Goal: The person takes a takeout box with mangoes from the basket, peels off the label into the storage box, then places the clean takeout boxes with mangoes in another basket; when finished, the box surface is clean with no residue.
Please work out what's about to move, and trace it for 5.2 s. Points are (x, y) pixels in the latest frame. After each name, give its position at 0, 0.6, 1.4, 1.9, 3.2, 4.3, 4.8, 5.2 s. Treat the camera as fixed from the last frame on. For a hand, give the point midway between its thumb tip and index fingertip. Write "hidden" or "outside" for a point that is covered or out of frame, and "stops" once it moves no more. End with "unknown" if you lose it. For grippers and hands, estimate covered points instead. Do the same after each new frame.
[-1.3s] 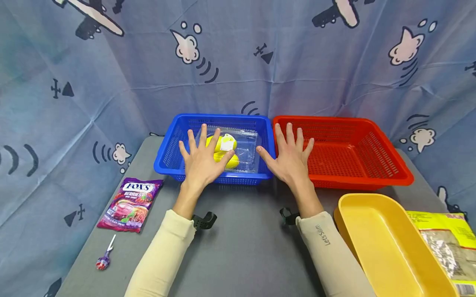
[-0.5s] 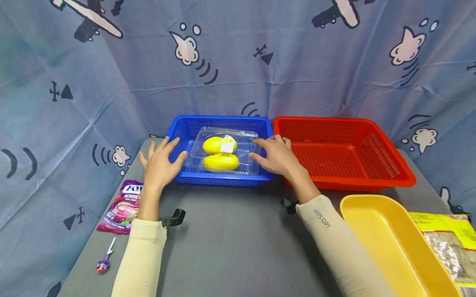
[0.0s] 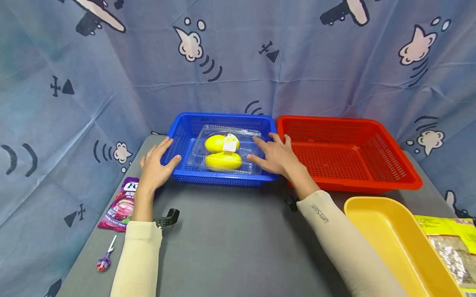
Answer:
clear plastic takeout box with two mangoes: (226, 149) (226, 149) (230, 146) (234, 145) (256, 131) (306, 169) (313, 202) (314, 219)
small white and yellow label sticker: (230, 143) (230, 143) (228, 141) (230, 140) (260, 122) (310, 160) (317, 194) (317, 210)
right hand: (259, 147) (256, 144) (259, 140) (262, 138) (299, 126) (360, 170) (369, 201) (368, 218)

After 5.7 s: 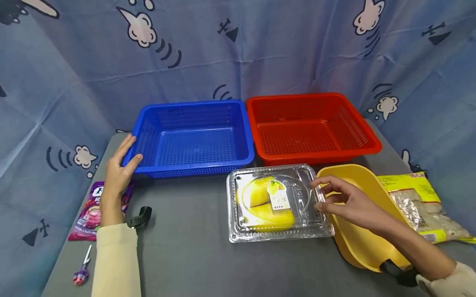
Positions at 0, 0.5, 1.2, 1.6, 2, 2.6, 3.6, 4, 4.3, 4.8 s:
clear plastic takeout box with two mangoes: (278, 203) (276, 207) (275, 212) stops
small white and yellow label sticker: (277, 195) (276, 198) (276, 202) (276, 203) (276, 203) (276, 203) (277, 204) (279, 178) (285, 156) (313, 157)
left hand: (147, 145) (147, 145) (148, 143) (182, 134) (229, 154) (257, 191) (258, 196) stops
right hand: (320, 195) (318, 202) (318, 204) (315, 192) (298, 185) (279, 194) (284, 189) (288, 168) (297, 147) (326, 151)

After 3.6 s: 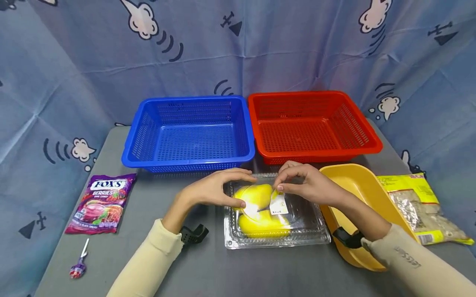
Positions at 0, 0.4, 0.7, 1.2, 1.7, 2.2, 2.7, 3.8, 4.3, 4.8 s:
small white and yellow label sticker: (277, 202) (280, 176) (287, 154) (314, 156) (343, 178) (336, 194) stops
right hand: (284, 187) (289, 166) (298, 146) (327, 150) (355, 171) (346, 188) (343, 190) (340, 195) (343, 195) (345, 196)

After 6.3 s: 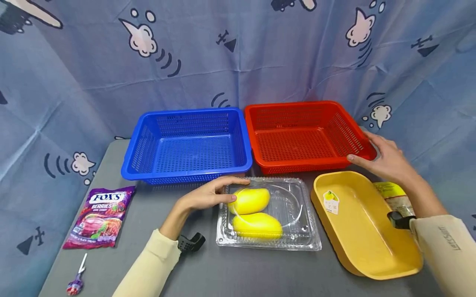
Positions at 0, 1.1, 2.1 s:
clear plastic takeout box with two mangoes: (269, 214) (268, 214) (264, 229)

